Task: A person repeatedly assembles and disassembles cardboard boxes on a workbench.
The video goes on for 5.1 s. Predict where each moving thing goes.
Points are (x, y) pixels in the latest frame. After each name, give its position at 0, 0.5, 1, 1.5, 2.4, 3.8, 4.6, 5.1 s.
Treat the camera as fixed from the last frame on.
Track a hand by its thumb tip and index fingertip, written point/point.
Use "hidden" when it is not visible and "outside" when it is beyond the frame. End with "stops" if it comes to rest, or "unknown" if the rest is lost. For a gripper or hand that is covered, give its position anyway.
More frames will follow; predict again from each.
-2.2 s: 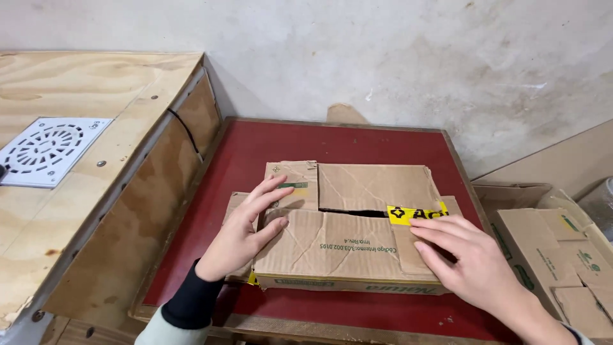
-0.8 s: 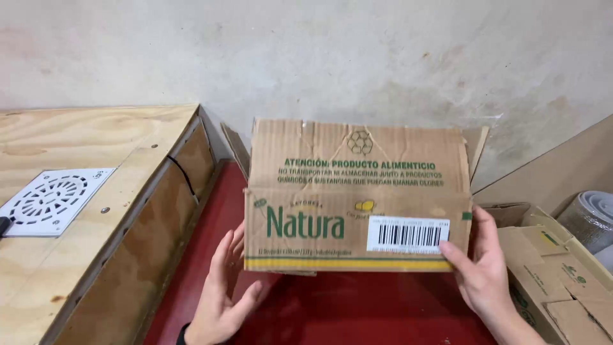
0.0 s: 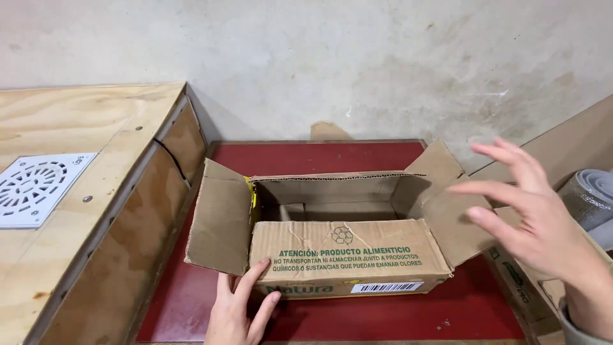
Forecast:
Natura cardboard box: (340, 230) (337, 217) (328, 217) (348, 231) (351, 231) (349, 230) (351, 229) (346, 230)
left hand: (276, 294)/(268, 261) (274, 293)/(266, 261) (275, 291)/(270, 259) (277, 285)/(276, 262) (286, 230)/(292, 219) (295, 225)/(307, 219) (237, 187)/(239, 172) (251, 183)/(264, 172)
right hand: (472, 213)/(451, 196) (396, 147)/(385, 139) (377, 149)/(398, 127) (387, 216)/(382, 198) (317, 249)/(316, 219) (324, 243)/(311, 238) (434, 183)/(416, 173) (424, 194)/(407, 200)

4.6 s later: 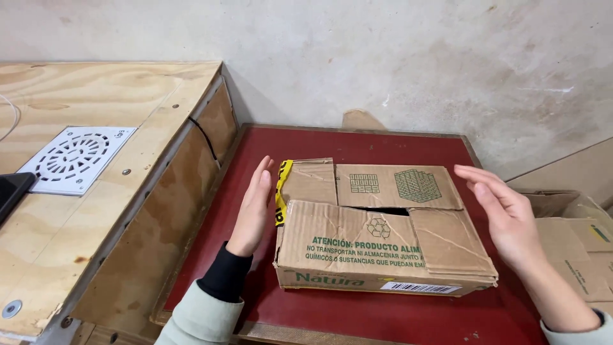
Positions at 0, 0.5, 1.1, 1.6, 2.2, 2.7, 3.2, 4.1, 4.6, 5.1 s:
Natura cardboard box: (378, 225) (373, 227) (375, 227) (434, 244) outside outside outside outside outside outside
left hand: (266, 172)/(268, 157) (281, 170)/(293, 159) (283, 175)/(290, 162) (279, 185)/(303, 174) (280, 191)/(296, 189) (272, 183)/(281, 182) (269, 210)/(297, 209) (418, 277)/(422, 274) (600, 222)/(588, 193) (597, 213)/(577, 193)
right hand: (477, 185)/(457, 173) (464, 197)/(442, 201) (450, 194)/(440, 195) (534, 228)/(521, 201) outside outside (476, 221)/(446, 234) (522, 312)/(511, 293) outside outside

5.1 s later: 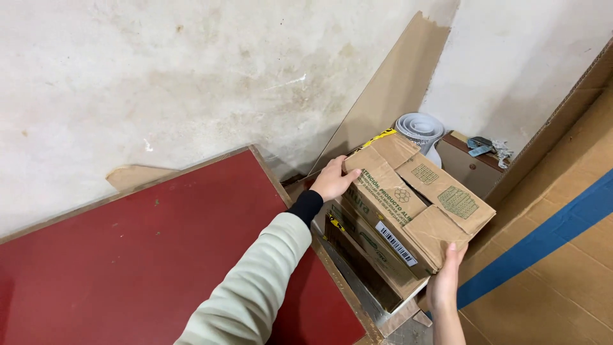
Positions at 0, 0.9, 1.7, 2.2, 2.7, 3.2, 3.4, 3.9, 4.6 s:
Natura cardboard box: (414, 199) outside outside outside (136, 335) (153, 306) (69, 311) outside (71, 328)
left hand: (359, 170)/(347, 157) outside outside outside outside outside outside outside outside
right hand: (453, 243)/(468, 245) (266, 291)/(246, 280) (234, 272)/(197, 237) (230, 248)/(200, 230) (214, 177)/(248, 180) (296, 231)/(276, 238) (291, 259)/(256, 251) (163, 339)/(125, 303) outside/(40, 323)

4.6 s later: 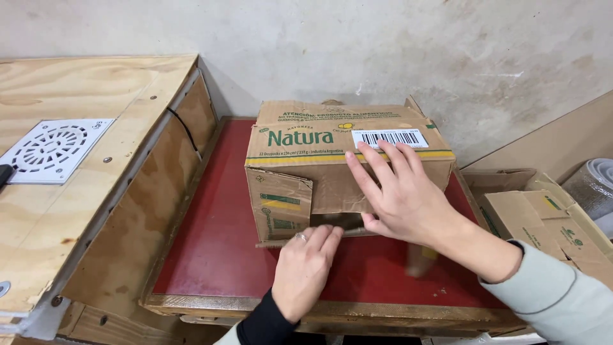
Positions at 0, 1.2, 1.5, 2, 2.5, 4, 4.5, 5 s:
Natura cardboard box: (347, 171) (357, 191) (350, 186) (341, 201) (343, 205) (330, 254) stops
CadaDia cardboard box: (546, 230) (546, 230) (546, 230) (546, 230) (546, 230) (564, 254) (592, 245) (529, 162)
left hand: (334, 248)/(340, 234) (264, 276)/(264, 231) (243, 278)/(259, 235) (235, 256)/(273, 242) (247, 258)/(279, 248) (508, 218)/(490, 188) (533, 209)/(520, 194) (458, 138)/(437, 109)
right hand: (365, 209)/(350, 155) (417, 207)/(451, 166) (436, 201)/(462, 164) (475, 272)/(453, 231) (470, 279)/(447, 238) (570, 294)/(597, 319) outside (594, 243)/(606, 224)

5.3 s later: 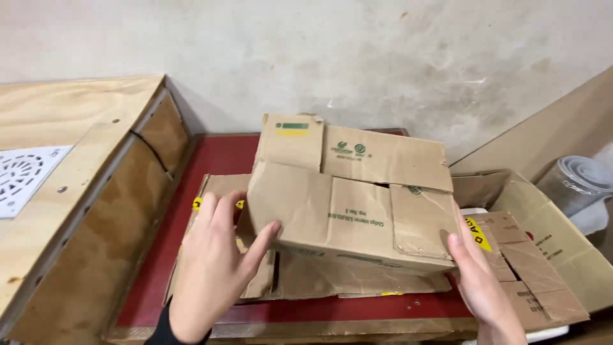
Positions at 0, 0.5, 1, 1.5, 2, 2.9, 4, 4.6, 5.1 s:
CadaDia cardboard box: (352, 196) (332, 223) (334, 222) (333, 207) (330, 169) (324, 200) (329, 218) (321, 230) (317, 224)
left hand: (275, 224)/(245, 198) (269, 227)/(252, 186) (277, 237)/(262, 191) (257, 271)/(185, 221) (214, 250)/(190, 213) (277, 298)/(284, 287) (220, 280)/(241, 263) (225, 292)/(255, 274) (251, 291)/(257, 262)
right hand: (452, 234)/(452, 201) (398, 220)/(388, 173) (394, 191)/(377, 167) (427, 142)/(398, 159) (496, 215)/(436, 181) (424, 232)/(395, 164) (458, 276)/(453, 246) (446, 287)/(437, 253) (413, 280)/(425, 239)

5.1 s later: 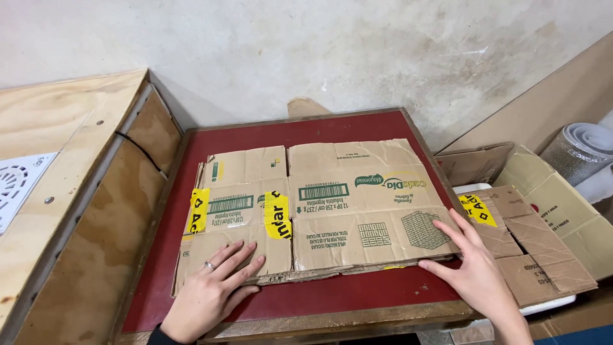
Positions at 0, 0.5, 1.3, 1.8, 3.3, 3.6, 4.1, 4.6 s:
CadaDia cardboard box: (321, 213) (313, 195) stops
brown box with yellow tape: (522, 244) (522, 244) (535, 251) (552, 266) (336, 192) (339, 191) (332, 191) (327, 174)
left hand: (259, 288)/(264, 258) (376, 257)/(381, 259) (484, 221)/(483, 212) (513, 234)/(507, 220) (248, 201)/(224, 204) (259, 186)/(241, 137) (276, 242)/(238, 159) (273, 261)/(207, 219)
right hand: (423, 265)/(433, 222) (547, 268)/(539, 266) (536, 289)/(579, 307) (565, 325)/(584, 328) (427, 189)/(448, 144) (425, 166)/(408, 104) (418, 111)/(394, 104) (414, 55)/(439, 64)

